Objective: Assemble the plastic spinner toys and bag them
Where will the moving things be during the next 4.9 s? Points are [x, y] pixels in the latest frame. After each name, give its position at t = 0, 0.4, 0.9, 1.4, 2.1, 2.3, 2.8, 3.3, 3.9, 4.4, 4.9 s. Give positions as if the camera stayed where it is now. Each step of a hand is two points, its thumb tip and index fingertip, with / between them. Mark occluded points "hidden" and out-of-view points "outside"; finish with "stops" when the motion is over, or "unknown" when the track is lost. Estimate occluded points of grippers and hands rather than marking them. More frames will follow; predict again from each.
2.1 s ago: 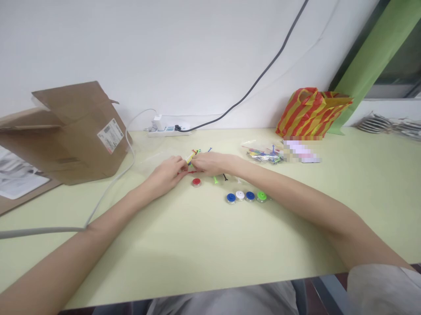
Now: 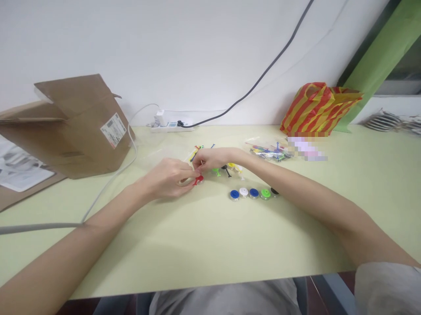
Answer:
red round spinner base: [199, 179] [200, 179] [201, 179] [201, 179] [202, 170] [205, 166] stops
red plastic arrow: [199, 177] [199, 179] [199, 180] [199, 179] [201, 170] [205, 166] stops
blue round spinner base: [234, 194] [234, 194] [234, 194] [234, 194] [234, 194] [234, 194] [234, 194] [236, 198] [225, 198] [215, 198] [199, 193]
left hand: [195, 180]/[199, 183] [195, 182]/[190, 188] [195, 185]/[187, 189] [192, 183]/[186, 189] [193, 174]/[200, 173] [196, 172]/[202, 171] [203, 173]/[208, 169] [200, 178]/[208, 165] [196, 167]/[203, 155] [185, 159]/[195, 154] [215, 199]/[212, 201]
right hand: [200, 173]/[202, 177] [199, 175]/[202, 176] [202, 176]/[203, 177] [203, 176]/[204, 177] [204, 165]/[206, 167] [206, 163]/[208, 164] [225, 170]/[221, 168] [223, 195]/[216, 197] [221, 198]/[209, 205] [206, 188]/[198, 192] [230, 149]/[226, 148]

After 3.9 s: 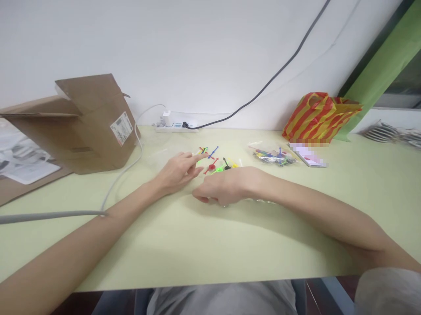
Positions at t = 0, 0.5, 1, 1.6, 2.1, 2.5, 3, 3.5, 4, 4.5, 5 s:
blue round spinner base: [230, 199] [220, 199] [204, 193] [188, 187] [191, 170] [198, 171] [201, 171] [201, 171] [201, 172] [202, 173] [200, 169]
blue plastic arrow: [213, 152] [213, 152] [213, 152] [211, 154] [220, 154] [218, 145] [196, 158] [200, 165] [201, 171] [203, 172] [199, 168]
left hand: [201, 168]/[208, 156] [191, 160]/[200, 155] [220, 200]/[216, 202] [194, 183]/[186, 188] [201, 174]/[199, 163] [201, 175]/[203, 158] [194, 160]/[192, 164] [197, 168]/[191, 176] [199, 174]/[196, 180] [198, 176]/[192, 179] [184, 155]/[184, 153]
right hand: [226, 198]/[214, 205] [212, 189]/[204, 192] [236, 151]/[232, 151] [220, 151]/[211, 152] [225, 152]/[222, 155] [225, 146]/[221, 148] [199, 154]/[198, 161] [199, 167]/[204, 170] stops

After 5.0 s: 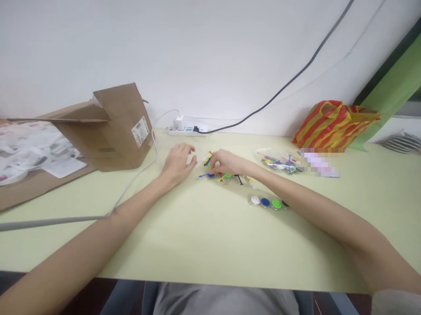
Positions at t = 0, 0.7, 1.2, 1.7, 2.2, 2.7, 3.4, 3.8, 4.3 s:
blue round spinner base: [209, 172] [206, 165] [217, 137] [220, 136] [224, 130] [225, 130] [223, 137] [220, 140] [218, 145]
blue plastic arrow: [209, 171] [204, 165] [215, 137] [218, 134] [222, 130] [223, 131] [221, 139] [218, 142] [215, 148]
clear plastic bag: [184, 159] [183, 156] [186, 154] [194, 152] [202, 154] [208, 160] [207, 165] [206, 170] [205, 174]
left hand: [195, 158]/[195, 155] [193, 163]/[183, 143] [186, 157]/[183, 144] [182, 148]/[183, 150] [194, 149]/[188, 151] [202, 162]/[196, 147] [206, 171]/[211, 145] [207, 159]/[208, 166] [210, 166]/[206, 170]

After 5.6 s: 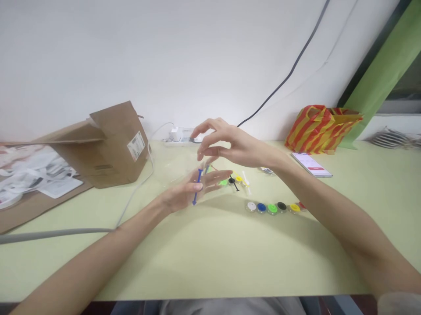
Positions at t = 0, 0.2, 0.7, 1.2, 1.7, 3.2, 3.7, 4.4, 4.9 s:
blue round spinner base: [197, 186] [192, 190] [181, 190] [187, 199] [191, 205] [195, 198] [197, 207] [196, 202] [197, 186]
blue plastic arrow: [197, 186] [192, 190] [181, 191] [187, 200] [190, 205] [194, 198] [196, 206] [194, 202] [198, 184]
clear plastic bag: [202, 186] [200, 186] [191, 180] [199, 189] [202, 197] [208, 199] [209, 203] [205, 202] [205, 184]
white spinner toy: [245, 182] [245, 182] [247, 182] [216, 146] [202, 166] [207, 177] [212, 171] [205, 200] [209, 181]
left hand: [203, 185]/[221, 159] [202, 178]/[221, 157] [193, 172]/[199, 162] [200, 182]/[211, 168] [201, 184]/[216, 172] [209, 198]/[222, 178] [214, 202]/[219, 171] [208, 180]/[217, 180] [212, 189]/[217, 176]
right hand: [205, 151]/[199, 161] [211, 146]/[197, 137] [242, 176]/[244, 177] [220, 131]/[224, 133] [202, 151]/[204, 153] [200, 165]/[211, 167] [215, 159]/[212, 163] [209, 179]/[213, 183] [210, 145]/[208, 145]

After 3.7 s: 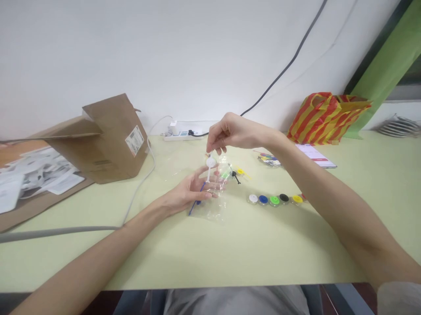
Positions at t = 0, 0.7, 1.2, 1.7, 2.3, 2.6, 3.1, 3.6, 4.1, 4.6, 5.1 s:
blue round spinner base: [197, 200] [197, 195] [197, 180] [200, 173] [205, 180] [210, 182] [212, 182] [208, 183] [209, 182] [207, 182] [198, 178]
blue plastic arrow: [196, 199] [195, 195] [197, 178] [199, 174] [204, 180] [209, 182] [210, 183] [206, 184] [207, 183] [206, 183] [197, 178]
clear plastic bag: [210, 197] [206, 196] [205, 177] [201, 165] [207, 183] [210, 186] [211, 188] [211, 192] [211, 190] [211, 190] [202, 180]
white spinner toy: [210, 163] [205, 194] [208, 175] [208, 174] [209, 184] [210, 186] [211, 189] [210, 191] [211, 193] [210, 195] [204, 176]
yellow spinner toy: [240, 171] [240, 171] [240, 171] [247, 164] [208, 135] [216, 166] [220, 169] [219, 161] [206, 171] [199, 182] [193, 178]
left hand: [215, 196]/[220, 165] [208, 173]/[217, 173] [212, 183]/[218, 169] [209, 174]/[213, 167] [213, 184]/[218, 170] [216, 186]/[220, 170] [216, 187]/[219, 169] [216, 190]/[219, 172] [216, 188]/[218, 172] [216, 190]/[218, 174] [211, 180]/[207, 166]
right hand: [214, 151]/[212, 155] [208, 171]/[213, 176] [209, 137]/[206, 137] [239, 166]/[244, 163] [210, 126]/[214, 127] [207, 151]/[205, 148] [229, 162]/[225, 166] [225, 151]/[221, 154] [212, 164]/[215, 160] [208, 174]/[209, 174] [232, 170]/[242, 168]

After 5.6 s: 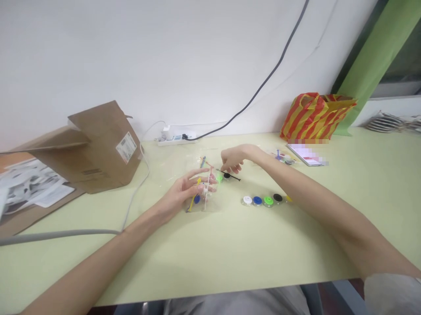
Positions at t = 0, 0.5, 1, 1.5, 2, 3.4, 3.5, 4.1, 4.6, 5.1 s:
blue round spinner base: [197, 199] [197, 202] [195, 206] [194, 209] [191, 211] [191, 211] [191, 211] [191, 209] [199, 192] hidden
blue plastic arrow: [195, 199] [195, 202] [193, 206] [193, 209] [190, 210] [190, 211] [190, 212] [191, 209] hidden hidden
clear plastic bag: [204, 192] [204, 197] [202, 200] [202, 201] [199, 203] [201, 204] [201, 204] [203, 200] [204, 180] [201, 190]
white spinner toy: [206, 188] [207, 195] [206, 200] [206, 204] [203, 208] [201, 211] [201, 211] [201, 208] hidden hidden
yellow spinner toy: [197, 184] [197, 187] [197, 190] [198, 191] [197, 194] [198, 195] [198, 195] [199, 191] stops
black spinner toy: [227, 175] [235, 167] [204, 153] [205, 160] [208, 161] [207, 190] [209, 192] [210, 197] [208, 187] [207, 188]
green spinner toy: [220, 177] [220, 177] [220, 177] [220, 177] [220, 177] [220, 177] [220, 177] [220, 177] [222, 178] [225, 167]
left hand: [207, 186]/[212, 170] [208, 190]/[212, 175] [209, 193]/[212, 175] [209, 201]/[212, 174] [209, 204]/[214, 175] [209, 202]/[215, 177] [210, 203]/[215, 177] [207, 194]/[212, 176] [209, 195]/[210, 176] [211, 196]/[212, 177]
right hand: [225, 174]/[233, 174] [230, 168]/[235, 166] [200, 147]/[206, 152] [210, 153]/[210, 152] [212, 149]/[211, 151] [211, 179]/[213, 180] [210, 182]/[214, 180] [217, 149]/[211, 151] [218, 176]/[223, 174] [224, 169]/[226, 167]

